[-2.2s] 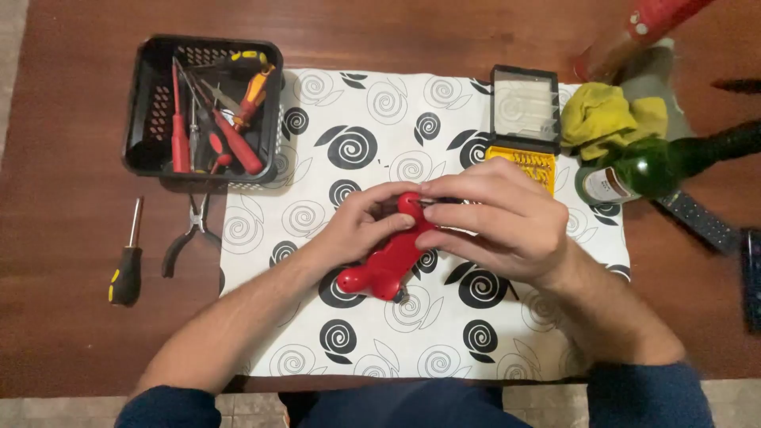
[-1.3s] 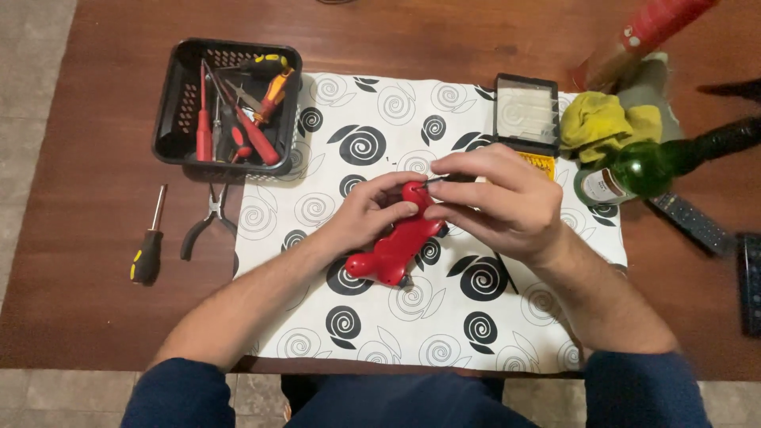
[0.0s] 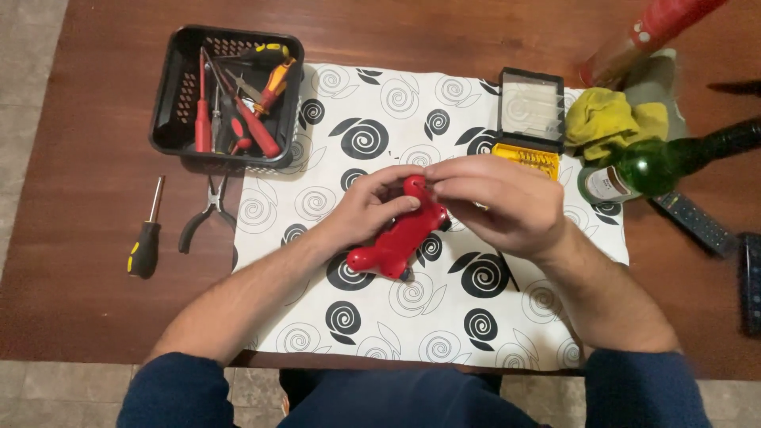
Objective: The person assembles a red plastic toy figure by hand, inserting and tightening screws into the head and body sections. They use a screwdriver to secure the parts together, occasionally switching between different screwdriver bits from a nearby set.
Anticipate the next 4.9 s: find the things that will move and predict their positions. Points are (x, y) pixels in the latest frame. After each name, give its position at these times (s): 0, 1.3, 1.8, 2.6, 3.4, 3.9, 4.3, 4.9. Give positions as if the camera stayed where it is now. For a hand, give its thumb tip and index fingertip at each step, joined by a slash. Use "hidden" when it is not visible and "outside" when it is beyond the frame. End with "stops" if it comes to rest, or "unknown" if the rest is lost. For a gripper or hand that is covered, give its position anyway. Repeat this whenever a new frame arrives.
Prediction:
red game controller: (400, 235) (422, 203) (422, 182) (421, 176) (411, 195) (396, 201) (394, 200) (411, 254)
red and black precision screwdriver: hidden hidden (457, 162) (462, 157) (471, 146) (477, 161) (464, 175) (531, 138)
left hand: (418, 202)/(428, 167) (382, 174)/(401, 138) (425, 208)/(401, 138) (429, 209)/(404, 140) (408, 185)/(382, 161) (406, 182)/(402, 149) (405, 179)/(401, 147) (437, 230)/(433, 187)
right hand: (436, 188)/(432, 193) (425, 228)/(402, 163) (413, 182)/(422, 152) (421, 186)/(421, 142) (462, 154)/(433, 127) (473, 171)/(480, 146) (447, 186)/(451, 166) (533, 150)/(553, 126)

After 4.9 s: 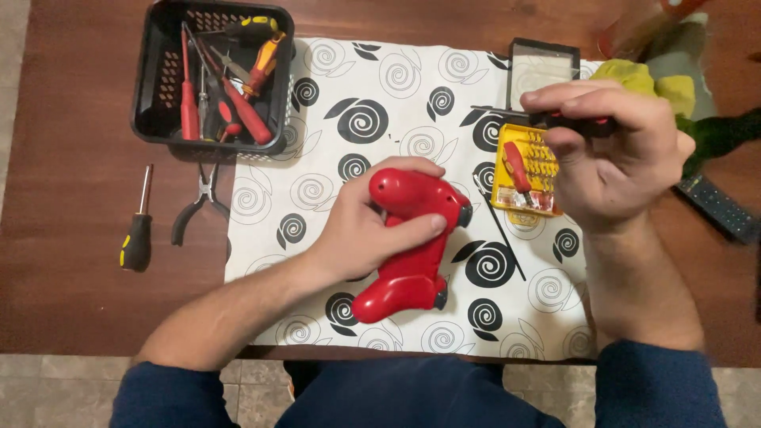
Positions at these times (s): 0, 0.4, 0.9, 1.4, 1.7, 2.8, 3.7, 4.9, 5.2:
red game controller: (414, 247) (415, 281) (416, 292) (409, 281) (411, 259) (422, 197) (420, 199) (434, 201) (425, 194)
red and black precision screwdriver: (549, 120) (557, 136) (612, 205) (558, 282) (517, 271) (461, 194) hidden (490, 175) (491, 177)
left hand: (442, 222)/(438, 174) (449, 265)/(447, 208) (450, 277)/(451, 218) (444, 263)/(444, 203) (444, 241)/(440, 188) (430, 192)/(436, 143) (429, 233)/(447, 171) (451, 240)/(443, 164) (430, 221)/(427, 151)
right hand: (551, 134)/(575, 106) (563, 155)/(583, 124) (645, 243)/(668, 194) (583, 308)/(568, 293) (547, 310)/(521, 274) (456, 195)/(442, 193) (463, 184)/(452, 177) (495, 185)/(498, 169) (509, 178)/(502, 168)

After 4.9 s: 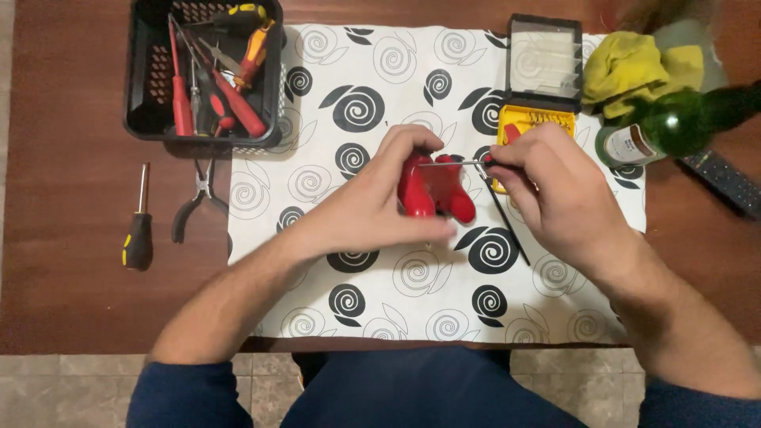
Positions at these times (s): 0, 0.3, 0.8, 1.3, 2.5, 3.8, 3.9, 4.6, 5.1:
red game controller: (433, 189) (425, 182) (440, 195) (436, 196) (432, 180) (452, 205) (453, 207) (452, 213) (453, 216)
red and black precision screwdriver: (490, 160) (492, 162) (505, 163) (501, 153) (485, 127) (481, 188) (487, 184) (506, 209) (509, 234)
left hand: (452, 229)/(441, 150) (430, 210)/(425, 138) (443, 234)/(438, 156) (438, 223)/(431, 158) (436, 209)/(419, 140) (443, 233)/(431, 166) (444, 235)/(434, 168) (441, 243)/(433, 176) (437, 248)/(430, 180)
right hand: (496, 170)/(498, 154) (510, 163)/(502, 152) (522, 144)/(526, 137) (508, 146)/(526, 127) (503, 134)/(540, 108) (490, 220)/(517, 200) (483, 221)/(532, 199) (510, 231)/(564, 241) (525, 262)/(534, 229)

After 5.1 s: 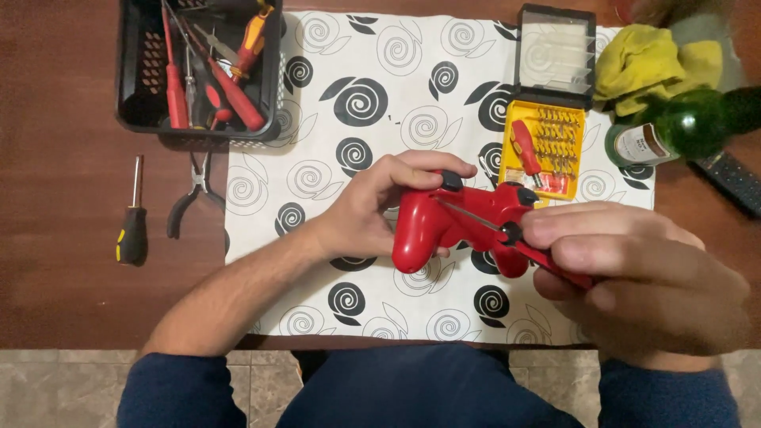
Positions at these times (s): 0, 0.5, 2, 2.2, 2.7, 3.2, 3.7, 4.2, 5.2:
red game controller: (461, 221) (454, 218) (450, 200) (443, 193) (448, 197) (447, 195) (446, 195) (445, 192) (449, 221)
red and black precision screwdriver: (518, 240) (495, 220) (500, 172) (484, 155) (473, 149) (475, 160) (479, 164) (480, 156) (616, 169)
left hand: (442, 253)/(438, 184) (443, 251)/(439, 177) (440, 225)/(427, 161) (435, 216)/(419, 157) (437, 221)/(425, 160) (437, 220)/(425, 157) (437, 219)/(426, 157) (435, 217)/(422, 155) (421, 255)/(415, 175)
right hand: (534, 269)/(544, 236) (489, 237)/(539, 233) (460, 170)/(483, 154) (497, 177)/(483, 112) (482, 147)/(501, 133) (466, 203)/(514, 157) (480, 176)/(535, 147) (484, 160)/(529, 149) (673, 167)/(685, 187)

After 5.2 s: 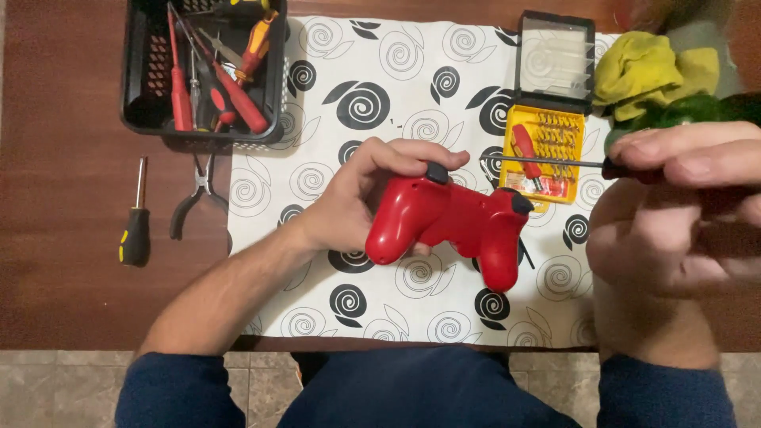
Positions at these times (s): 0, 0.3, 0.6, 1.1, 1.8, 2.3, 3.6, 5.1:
red game controller: (452, 220) (451, 224) (387, 169) (372, 149) (355, 148) (393, 177) (405, 200) (409, 190)
red and black precision screwdriver: (616, 169) (612, 168) (641, 148) (624, 145) (602, 145) (573, 147) (516, 219) (517, 173)
left hand: (424, 254)/(419, 175) (422, 259)/(418, 180) (390, 177)/(415, 116) (392, 158)/(394, 98) (377, 139)/(385, 81) (384, 177)/(386, 120) (421, 177)/(445, 131) (444, 170)/(429, 127)
right hand: (672, 167)/(683, 186) (676, 169)/(693, 207) (716, 152)/(707, 150) (691, 158)/(752, 154) (651, 130)/(692, 161) (582, 144)/(659, 100) (532, 256)/(567, 250) (541, 166)/(524, 162)

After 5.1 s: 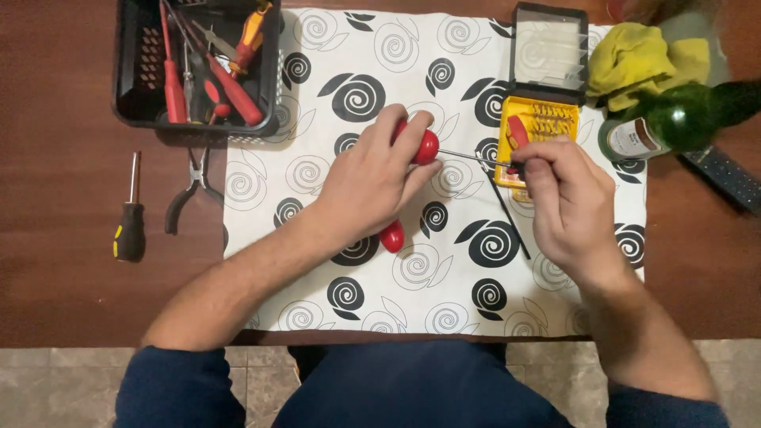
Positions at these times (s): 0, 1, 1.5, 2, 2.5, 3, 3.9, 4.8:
red game controller: (404, 184) (398, 203) (409, 215) (415, 221) (413, 211) stops
red and black precision screwdriver: (511, 165) (504, 175) (516, 164) (520, 151) (502, 138) (499, 144) (502, 143) (492, 155)
left hand: (439, 163)/(424, 121) (439, 167)/(446, 132) (443, 175)/(448, 148) (446, 185)/(448, 154) (431, 171)/(438, 142) (430, 171)/(438, 142) (431, 175)/(439, 145) (426, 170)/(436, 144)
right hand: (535, 158)/(518, 154) (512, 179)/(492, 175) (520, 165)/(526, 155) (525, 144)/(561, 138) (522, 137)/(562, 121) (526, 143)/(562, 141) (531, 146)/(537, 148) (507, 170)/(517, 159)

